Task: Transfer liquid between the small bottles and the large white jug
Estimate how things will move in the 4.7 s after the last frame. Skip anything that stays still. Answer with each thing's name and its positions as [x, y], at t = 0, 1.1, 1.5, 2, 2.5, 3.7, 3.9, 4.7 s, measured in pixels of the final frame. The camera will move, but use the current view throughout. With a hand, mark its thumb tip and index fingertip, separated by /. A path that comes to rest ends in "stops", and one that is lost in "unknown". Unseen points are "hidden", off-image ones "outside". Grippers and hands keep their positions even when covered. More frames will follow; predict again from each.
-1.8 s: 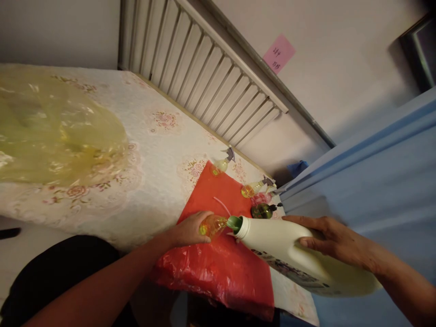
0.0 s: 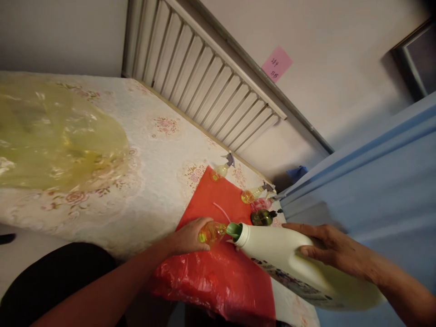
large white jug with green spout: [298, 263] [299, 264] [299, 267] [291, 276] [270, 224] [226, 218] stops
small yellow translucent bottle: [211, 233] [211, 234] [211, 233] [210, 232] [209, 236] [227, 295] [250, 303] [251, 279]
gray spray head with dip tube: [224, 212] [224, 212] [224, 212] [224, 212] [224, 212] [224, 212] [224, 212] [243, 236]
left hand: [210, 247]/[214, 220] [208, 249]/[214, 220] [209, 248]/[214, 220] [208, 246]/[214, 221] [209, 250]/[213, 222] [231, 316]/[224, 264] [254, 321]/[245, 273] [256, 300]/[251, 263]
right hand: [299, 247]/[281, 224] [299, 248]/[280, 226] [299, 251]/[281, 229] [307, 262]/[291, 240] [302, 231]/[297, 214] [264, 261]/[262, 245] [264, 307]/[263, 274] [242, 231]/[244, 227]

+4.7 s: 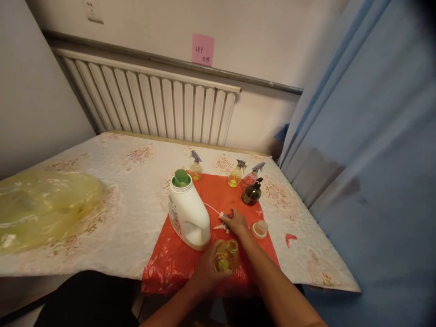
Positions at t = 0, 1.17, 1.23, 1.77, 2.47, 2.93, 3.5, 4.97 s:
small yellow translucent bottle: [226, 256] [229, 246] [229, 247] [230, 247] [230, 246] [230, 246] [231, 243] [231, 248]
gray spray head with dip tube: [225, 221] [287, 207] [288, 206] [286, 202] [239, 226] stops
left hand: [230, 273]/[226, 242] [235, 259]/[227, 233] [235, 259]/[227, 233] [234, 259]/[228, 234] [235, 260]/[227, 234] [234, 260]/[227, 233] [239, 242]/[239, 237] [238, 243]/[238, 238]
right hand: [223, 216]/[229, 211] [283, 213]/[278, 195] [283, 215]/[276, 197] [282, 214]/[272, 195] [238, 234]/[225, 230] [237, 236]/[229, 228] [236, 238]/[233, 230] [242, 238]/[237, 231]

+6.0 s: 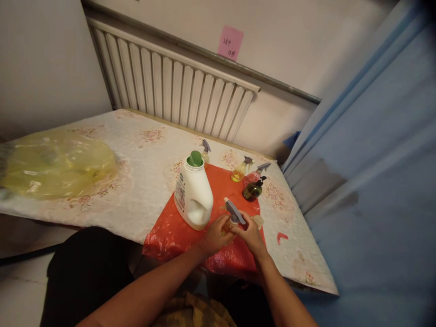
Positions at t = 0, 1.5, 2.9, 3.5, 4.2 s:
right hand: [232, 226]/[232, 215] [235, 223]/[233, 216] [234, 223]/[231, 218] [232, 222]/[231, 220] [241, 220]/[243, 216]

